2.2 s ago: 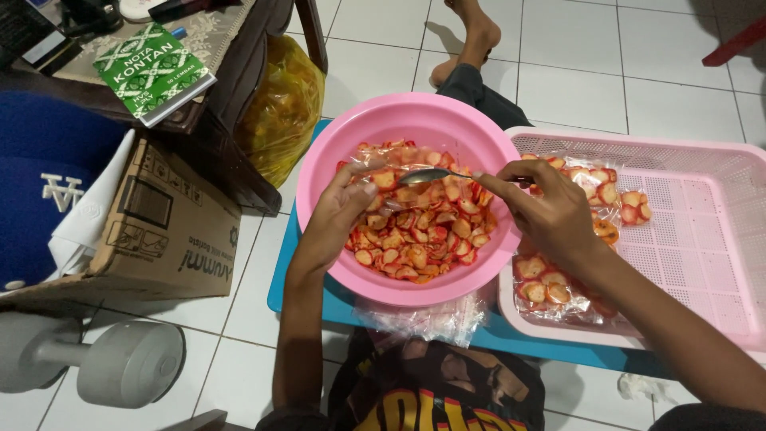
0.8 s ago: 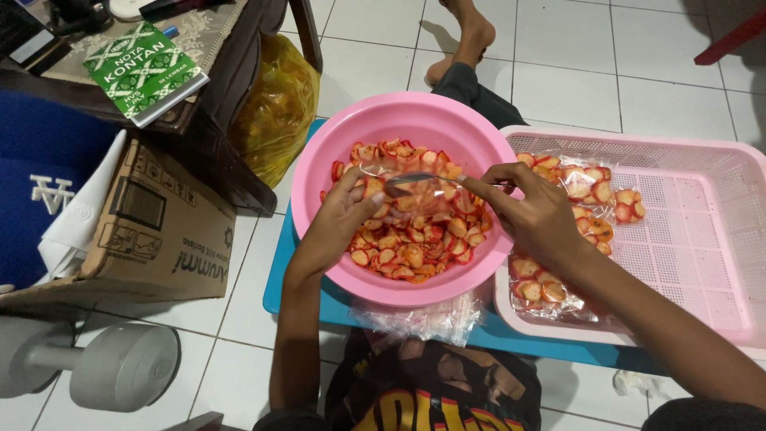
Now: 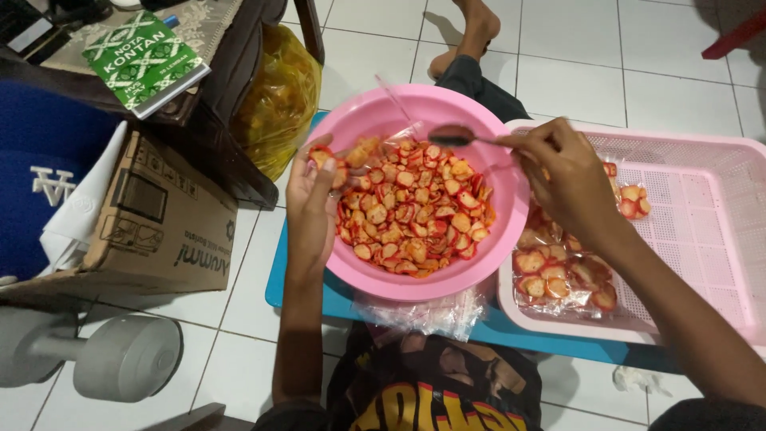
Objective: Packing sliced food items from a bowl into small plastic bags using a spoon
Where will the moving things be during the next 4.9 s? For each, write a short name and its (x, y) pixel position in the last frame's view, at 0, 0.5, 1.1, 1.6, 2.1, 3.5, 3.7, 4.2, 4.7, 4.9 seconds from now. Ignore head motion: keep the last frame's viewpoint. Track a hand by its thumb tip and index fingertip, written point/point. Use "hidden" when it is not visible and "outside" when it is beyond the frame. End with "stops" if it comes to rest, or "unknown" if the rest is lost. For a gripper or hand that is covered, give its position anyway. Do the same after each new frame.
metal spoon: (472, 138) (439, 173) (433, 174) (428, 177) (438, 154) (414, 101) (423, 111) (418, 119) (409, 121) (417, 115)
small clear plastic bag of red-edged slices: (361, 148) (378, 152) (379, 153) (379, 148) (369, 148) (378, 149) (377, 149) (389, 151) (388, 154) (381, 149)
left hand: (332, 162)/(327, 135) (342, 166)/(339, 139) (343, 164)/(339, 138) (349, 165)/(343, 137) (334, 162)/(326, 136) (346, 170)/(348, 140) (349, 173)/(353, 141) (353, 174)/(348, 145) (357, 174)/(356, 143) (349, 172)/(349, 141)
right hand: (521, 155)/(506, 143) (484, 177)/(468, 166) (476, 178)/(458, 170) (469, 182)/(437, 165) (484, 165)/(459, 154) (464, 115)/(444, 96) (480, 121)/(465, 106) (467, 128)/(453, 111) (461, 126)/(443, 116) (471, 129)/(456, 114)

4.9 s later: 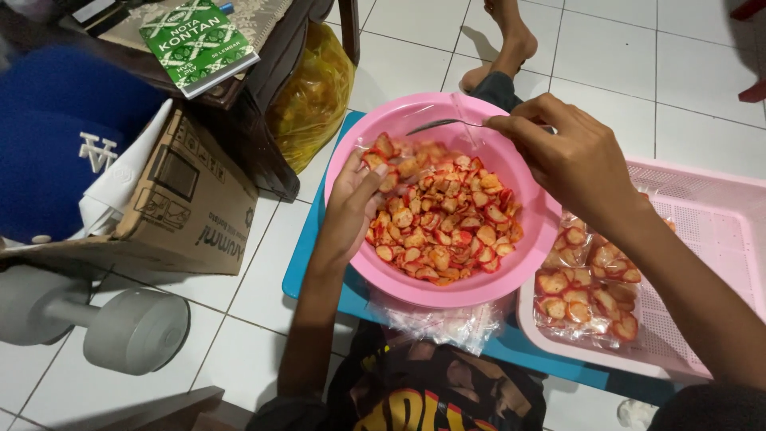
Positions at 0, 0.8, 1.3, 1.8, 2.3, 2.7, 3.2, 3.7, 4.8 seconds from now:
metal spoon: (455, 121) (445, 126) (473, 157) (416, 179) (443, 146) (444, 167) (436, 179) (436, 183) (456, 114)
small clear plastic bag of red-edged slices: (414, 151) (412, 157) (396, 146) (397, 147) (398, 148) (397, 150) (397, 152) (395, 150) (413, 153)
left hand: (381, 171)/(382, 140) (381, 172)/(384, 144) (361, 163)/(361, 141) (366, 161)/(365, 137) (363, 164)/(361, 140) (364, 163)/(364, 139) (363, 164)/(362, 140) (362, 165)/(361, 143) (376, 168)/(379, 140)
right hand: (507, 140)/(494, 123) (493, 136)/(485, 126) (505, 156)/(494, 143) (444, 180)/(430, 168) (476, 148)/(469, 141) (467, 170)/(456, 157) (463, 181)/(443, 167) (458, 183)/(441, 167) (494, 121)/(478, 100)

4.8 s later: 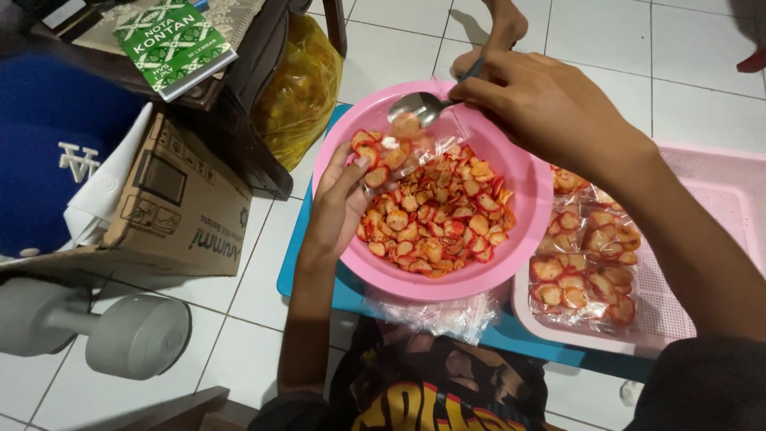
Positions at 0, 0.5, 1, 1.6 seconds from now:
metal spoon: (440, 104) (453, 85) (431, 108) (429, 112)
right hand: (480, 109)/(463, 88) (490, 92)/(486, 74) (474, 106)/(450, 99) (469, 109)/(448, 103)

